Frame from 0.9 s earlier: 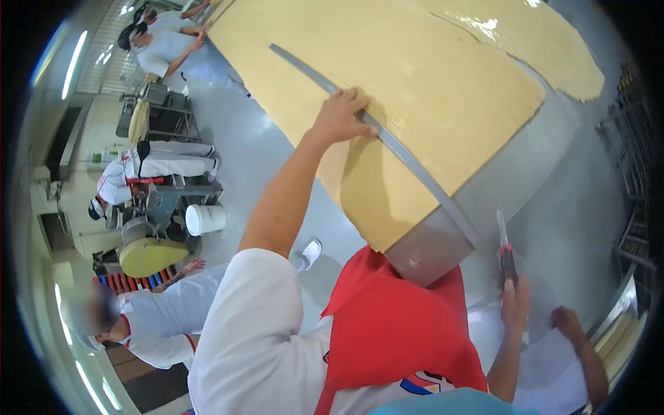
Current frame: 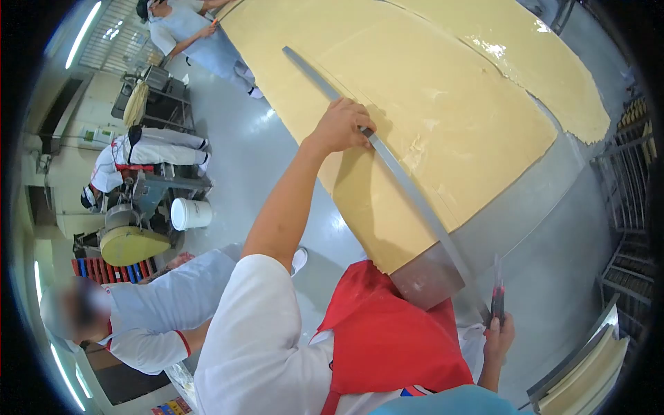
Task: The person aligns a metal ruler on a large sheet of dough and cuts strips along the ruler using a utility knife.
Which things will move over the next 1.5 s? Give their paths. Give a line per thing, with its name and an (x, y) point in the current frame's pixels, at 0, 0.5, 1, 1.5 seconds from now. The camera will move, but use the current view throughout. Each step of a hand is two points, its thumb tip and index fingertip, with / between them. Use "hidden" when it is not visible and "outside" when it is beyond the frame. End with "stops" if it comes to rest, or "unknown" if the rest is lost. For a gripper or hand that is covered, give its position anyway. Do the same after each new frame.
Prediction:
long metal ruler: (396, 169) (400, 170) (414, 194) (415, 200)
left hand: (367, 147)/(371, 131) (362, 113)/(334, 85) (368, 132)/(345, 107) (361, 135)/(329, 96)

